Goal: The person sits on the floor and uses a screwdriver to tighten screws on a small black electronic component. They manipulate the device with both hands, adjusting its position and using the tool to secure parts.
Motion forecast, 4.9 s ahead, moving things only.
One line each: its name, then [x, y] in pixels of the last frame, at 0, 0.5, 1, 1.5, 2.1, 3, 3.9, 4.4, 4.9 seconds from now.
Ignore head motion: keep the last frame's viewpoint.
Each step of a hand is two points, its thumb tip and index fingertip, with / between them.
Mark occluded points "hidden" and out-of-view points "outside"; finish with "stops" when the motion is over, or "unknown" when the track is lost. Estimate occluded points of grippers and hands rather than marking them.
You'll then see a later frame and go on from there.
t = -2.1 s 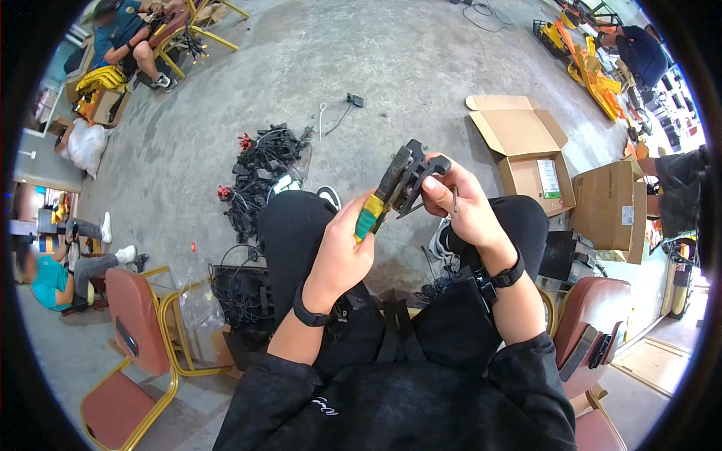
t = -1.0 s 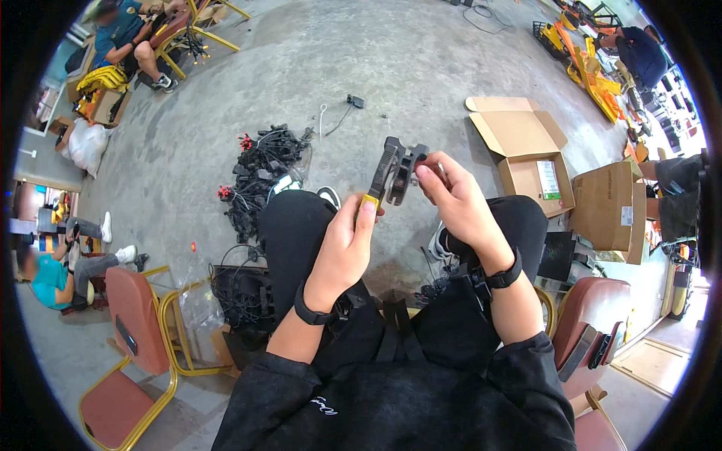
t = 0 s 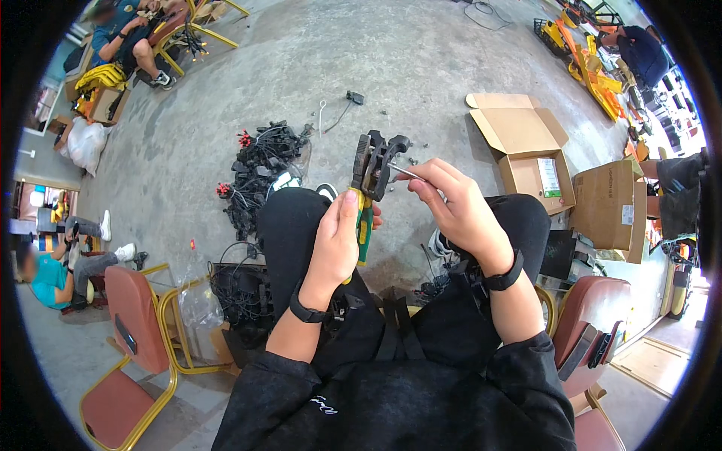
silver L-shaped hex key: [420, 178] [423, 173] [425, 173] [424, 170] [430, 162] [432, 157] [422, 169] [427, 162] [431, 158]
right hand: [415, 185]/[409, 175] [418, 181]/[410, 166] [420, 177]/[412, 162] [419, 177]/[415, 164] [433, 182]/[415, 162] [420, 182]/[412, 166] [418, 177]/[415, 159] [420, 181]/[413, 163] [424, 182]/[414, 162]

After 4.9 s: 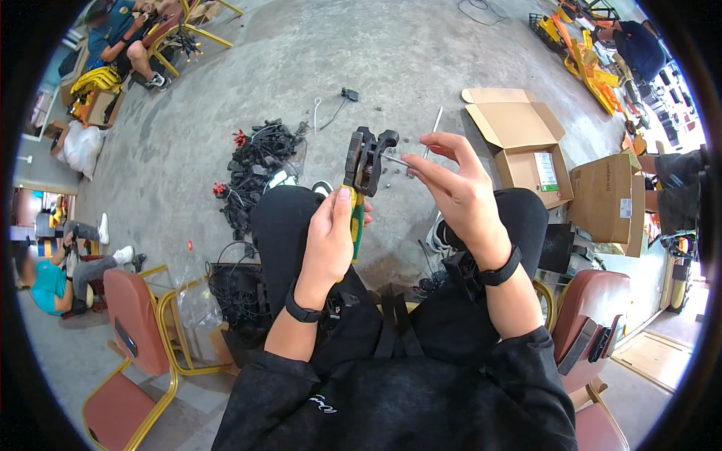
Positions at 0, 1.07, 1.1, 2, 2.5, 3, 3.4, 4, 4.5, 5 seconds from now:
silver L-shaped hex key: [426, 152] [421, 160] [422, 159] [427, 152] [417, 193] [424, 153] [416, 163] [427, 156] [413, 170] [422, 162]
right hand: [419, 176]/[409, 156] [414, 173]/[412, 158] [414, 174]/[411, 159] [420, 178]/[410, 160] [412, 176]/[404, 182] [411, 174]/[407, 159] [414, 174]/[409, 172] [416, 176]/[411, 165] [409, 175]/[407, 170] [407, 183]/[405, 166]

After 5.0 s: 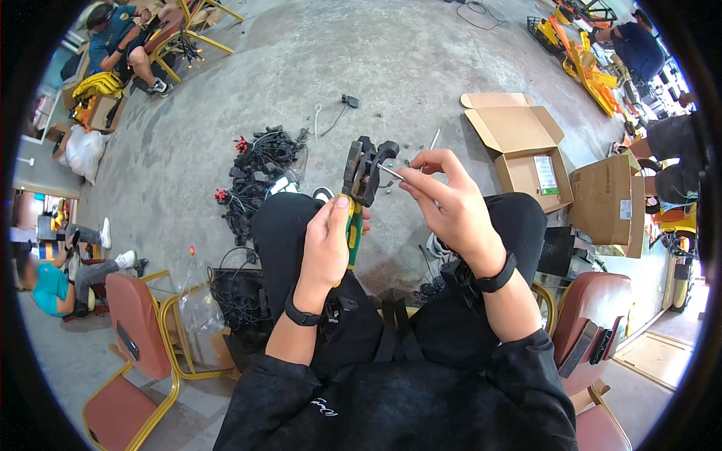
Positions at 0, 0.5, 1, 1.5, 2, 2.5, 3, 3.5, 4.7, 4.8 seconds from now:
left hand: [341, 198]/[363, 205] [346, 199]/[364, 207] [345, 197]/[364, 207] [351, 201]/[363, 211] [346, 198]/[364, 213] [351, 200]/[366, 213] [355, 204]/[364, 214] [368, 221]/[358, 210] [365, 219]/[349, 185] [362, 219]/[345, 184]

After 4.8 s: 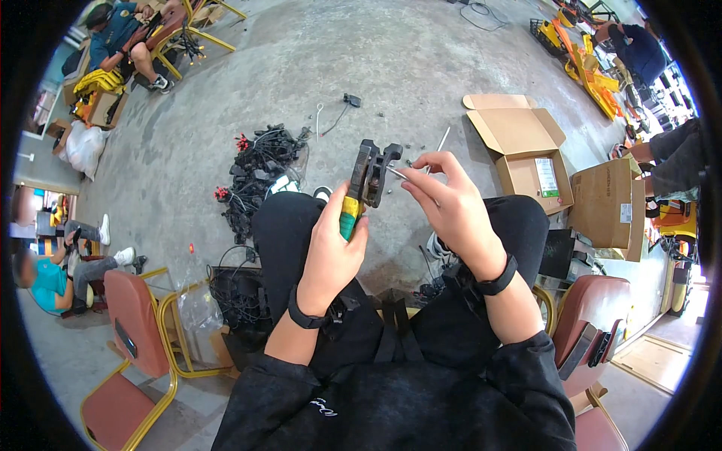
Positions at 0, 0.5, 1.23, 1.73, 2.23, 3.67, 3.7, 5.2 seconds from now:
silver L-shaped hex key: [429, 168] [416, 182] [416, 182] [415, 182] [419, 206] [431, 168] [429, 170] [429, 164]
right hand: [409, 189]/[407, 173] [409, 187]/[406, 177] [407, 188]/[404, 179] [408, 187]/[406, 180] [413, 180]/[396, 193] [406, 195]/[402, 170] [406, 196]/[402, 171] [430, 195]/[406, 172]

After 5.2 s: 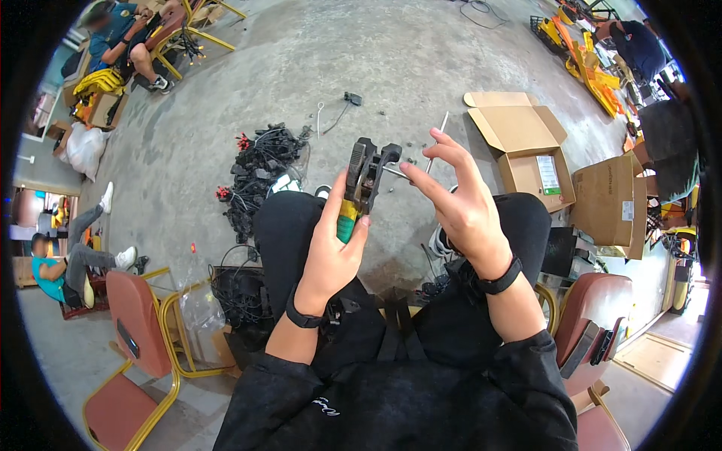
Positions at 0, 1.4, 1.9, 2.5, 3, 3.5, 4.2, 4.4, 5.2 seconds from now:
silver L-shaped hex key: [431, 161] [429, 161] [416, 210] [425, 165] [420, 199] [423, 183] [424, 186] [423, 214] [425, 183]
right hand: [432, 193]/[408, 169] [424, 189]/[411, 171] [415, 181]/[400, 196] [413, 187]/[406, 172] [417, 179]/[401, 193] [412, 189]/[408, 174] [416, 188]/[410, 176] [422, 184]/[406, 196] [416, 191]/[413, 182]

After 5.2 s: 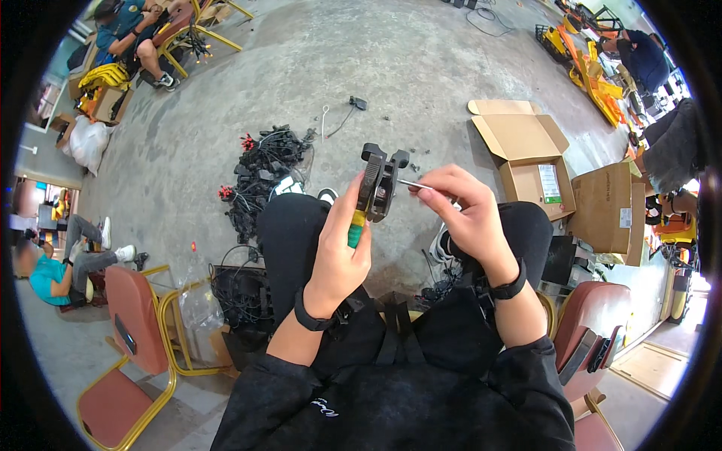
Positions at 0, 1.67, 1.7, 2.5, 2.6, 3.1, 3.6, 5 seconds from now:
black plastic component with short cable: [385, 180] [382, 182] [382, 182] [384, 185] [386, 185] [388, 187] [382, 188] [398, 197]
silver L-shaped hex key: [430, 189] [421, 191] [421, 191] [436, 175] [438, 175] [428, 213] [432, 181] [447, 233]
left hand: [367, 223]/[355, 176] [367, 223]/[353, 177] [367, 223]/[353, 177] [372, 225]/[358, 179] [374, 226]/[361, 179] [372, 225]/[364, 178] [375, 227]/[356, 179] [363, 229]/[371, 188]
right hand: [421, 197]/[418, 188] [420, 192]/[408, 201] [419, 193]/[408, 197] [419, 199]/[424, 188] [421, 198]/[427, 190] [424, 187]/[417, 216] [410, 199]/[414, 187] [440, 183]/[437, 224]

